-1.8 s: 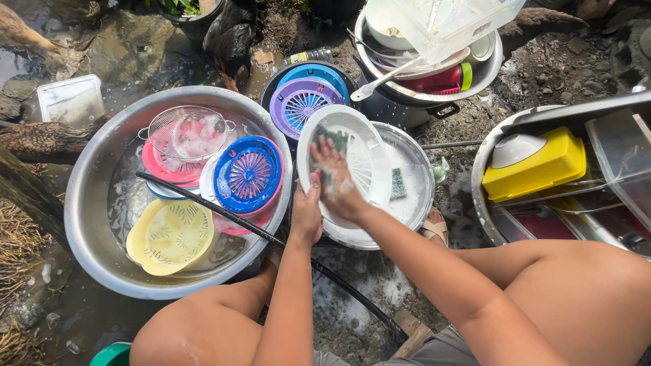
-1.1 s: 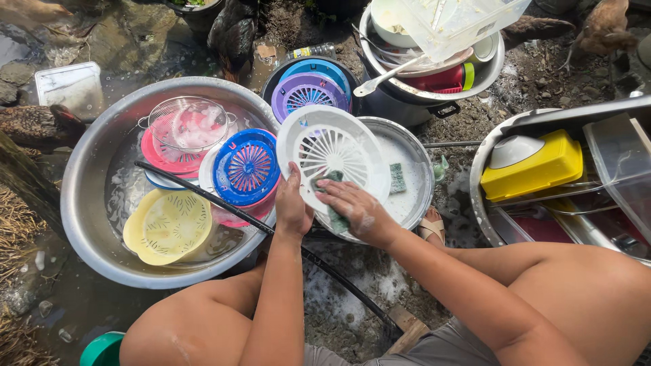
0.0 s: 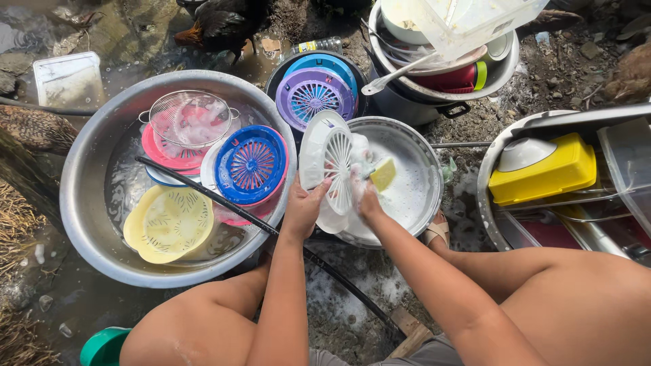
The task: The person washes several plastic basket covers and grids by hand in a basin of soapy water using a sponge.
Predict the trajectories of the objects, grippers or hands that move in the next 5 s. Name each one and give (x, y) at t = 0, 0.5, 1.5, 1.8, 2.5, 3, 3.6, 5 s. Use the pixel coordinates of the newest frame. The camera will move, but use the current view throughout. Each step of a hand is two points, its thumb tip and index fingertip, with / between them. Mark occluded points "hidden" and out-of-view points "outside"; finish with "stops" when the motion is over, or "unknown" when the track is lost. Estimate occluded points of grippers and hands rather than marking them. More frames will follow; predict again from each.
white plastic basket cover: (329, 170) (333, 154) (350, 170) (348, 167) (357, 167) (354, 188) (363, 122) (241, 181)
green scouring pad: (353, 167) (324, 180) (354, 141) hidden hidden hidden hidden hidden
left hand: (325, 181)/(325, 166) (307, 167)/(320, 161) (357, 190)/(345, 169) (358, 198)/(349, 169) (362, 192)/(362, 175) (355, 183)/(357, 170) (358, 169)/(355, 152) (282, 131)/(248, 125)
right hand: (362, 172)/(360, 165) (329, 169)/(327, 140) (355, 112)/(350, 105) (347, 116)/(338, 99) (344, 116)/(352, 121) (331, 108)/(342, 134) (385, 121)/(382, 103) outside

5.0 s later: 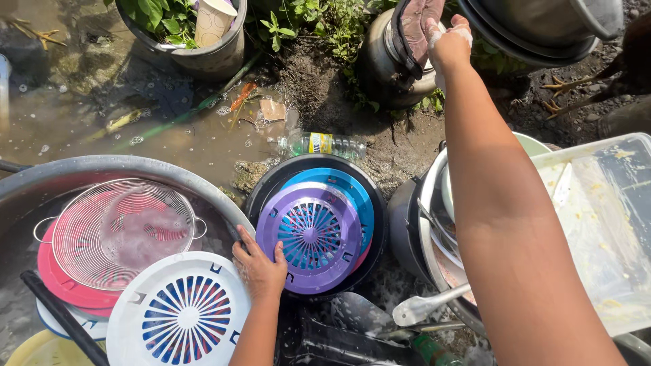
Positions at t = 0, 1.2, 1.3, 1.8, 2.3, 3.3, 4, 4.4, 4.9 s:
metal kettle with cloth on its handle: (399, 56) (541, 285) outside outside outside outside outside outside outside
left hand: (280, 244)/(235, 228) outside/(202, 327) outside outside outside outside outside outside outside
right hand: (429, 27)/(456, 19) outside outside outside outside outside outside outside outside

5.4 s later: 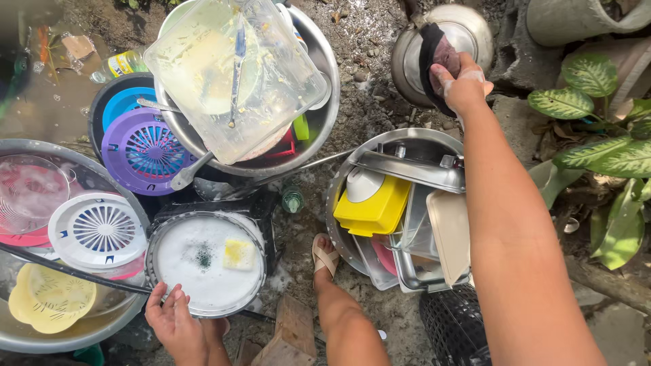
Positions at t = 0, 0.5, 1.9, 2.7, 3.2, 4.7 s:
purple plastic basket cover: (151, 150) (151, 150) (155, 148) (152, 287) (199, 276) (181, 296)
green scouring pad: (202, 256) (202, 256) hidden (224, 235) (169, 263) (222, 220)
metal kettle with cloth on its handle: (442, 56) (438, 78) (486, 34) stops
left hand: (180, 295)/(160, 289) (180, 308)/(160, 305) (134, 178)/(111, 182) (131, 326)/(109, 315) (165, 321)/(166, 293) (156, 334)/(145, 303)
right hand: (435, 70)/(451, 63) (440, 76)/(454, 71) (238, 262)/(238, 264) (224, 246)/(223, 227) (177, 298)/(166, 271) (215, 225)/(216, 211)

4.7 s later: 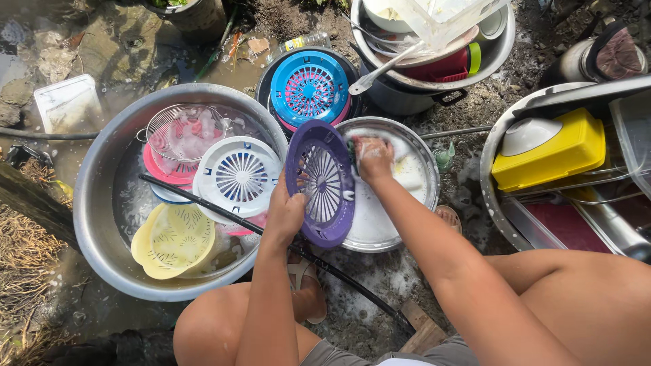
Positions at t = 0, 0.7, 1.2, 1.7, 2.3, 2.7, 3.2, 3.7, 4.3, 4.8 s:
purple plastic basket cover: (320, 183) (339, 180) (359, 215) (357, 194) (320, 181) (319, 166) (341, 172) (338, 145) (335, 171) (344, 163)
green scouring pad: (353, 153) (333, 132) (321, 180) (340, 124) (345, 166) (305, 166) (312, 175) (420, 140) (368, 152) (316, 164)
left hand: (299, 198)/(300, 162) (328, 200)/(326, 172) (336, 211)/(339, 179) (327, 211)/(335, 180) (309, 188)/(301, 154) (299, 165)/(305, 153) (302, 168)/(313, 158) (288, 165)/(298, 159) (334, 192)/(319, 152) (345, 198)/(329, 154)
right hand: (355, 141)/(352, 139) (333, 146)/(336, 123) (325, 145)/(326, 155) (338, 103)/(339, 116) (339, 176)/(353, 147) (303, 190)/(301, 166) (308, 194)/(309, 161) (407, 135)/(406, 139) (354, 169)/(364, 153) (332, 171)/(329, 138)

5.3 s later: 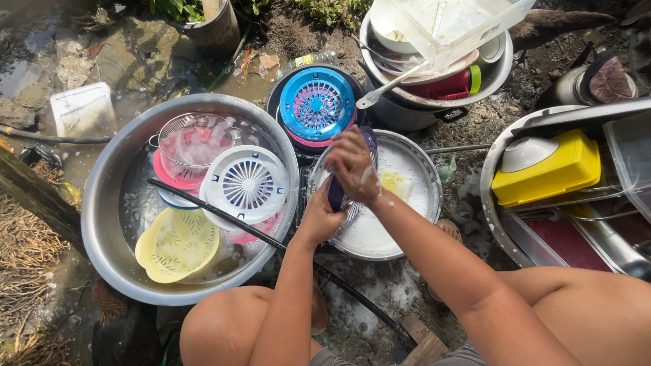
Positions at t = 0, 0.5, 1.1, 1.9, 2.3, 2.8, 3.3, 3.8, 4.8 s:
purple plastic basket cover: (352, 178) (355, 181) (348, 199) (259, 157) (231, 186) (241, 187) stops
light blue plastic basket cover: (317, 104) (317, 104) (317, 104) (317, 104) (317, 104) (317, 104) (292, 88) (321, 169) (361, 208)
green scouring pad: hidden hidden (326, 166) (377, 155) (365, 181) (369, 178) (372, 174) (375, 171) hidden
left hand: (345, 210)/(344, 179) (349, 205)/(352, 187) (349, 202)/(345, 188) (279, 174)/(274, 168) (268, 185)/(248, 169) (288, 134)/(278, 127) (280, 99)/(277, 98) (300, 178)/(292, 151) (347, 230)/(345, 194)
right hand: (335, 154)/(330, 156) (356, 109)/(361, 132) (333, 143)/(328, 153) (389, 152)/(383, 139) (372, 188)/(367, 176) (365, 238)/(362, 222) (376, 256)/(379, 257) (369, 178)/(375, 164) (344, 141)/(340, 141)

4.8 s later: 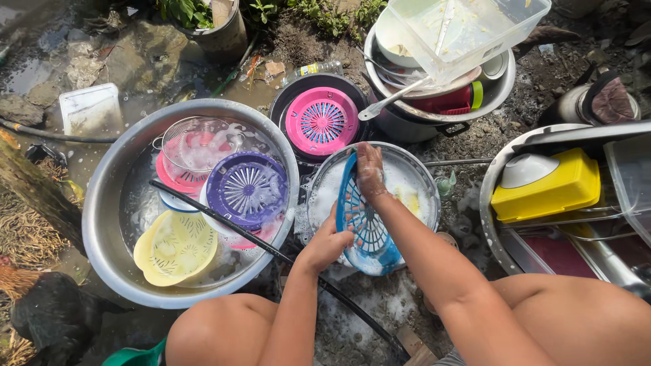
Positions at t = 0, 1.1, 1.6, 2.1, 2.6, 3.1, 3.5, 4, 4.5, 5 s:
light blue plastic basket cover: (364, 216) (371, 217) (363, 221) (329, 190) (342, 199) (366, 176) (329, 190) (340, 193) (347, 197) (362, 196)
green scouring pad: hidden hidden (345, 170) (374, 174) (406, 178) (441, 182) (393, 177) (340, 172) (338, 155) hidden
left hand: (349, 236)/(349, 201) (343, 222)/(346, 206) (334, 219)/(336, 197) (312, 193)/(317, 183) (322, 192)/(333, 184) (316, 186)/(317, 179) (326, 201)/(319, 177) (317, 192)/(337, 188) (350, 210)/(347, 193) (355, 224)/(356, 209)
right hand: (352, 149)/(347, 148) (326, 149)/(331, 155) (338, 141)/(342, 152) (322, 212)/(321, 188) (329, 199)/(329, 178) (426, 176)/(430, 176) (368, 208)/(372, 183) (340, 184)/(346, 158) (347, 157)/(338, 141) (361, 130)/(362, 141)

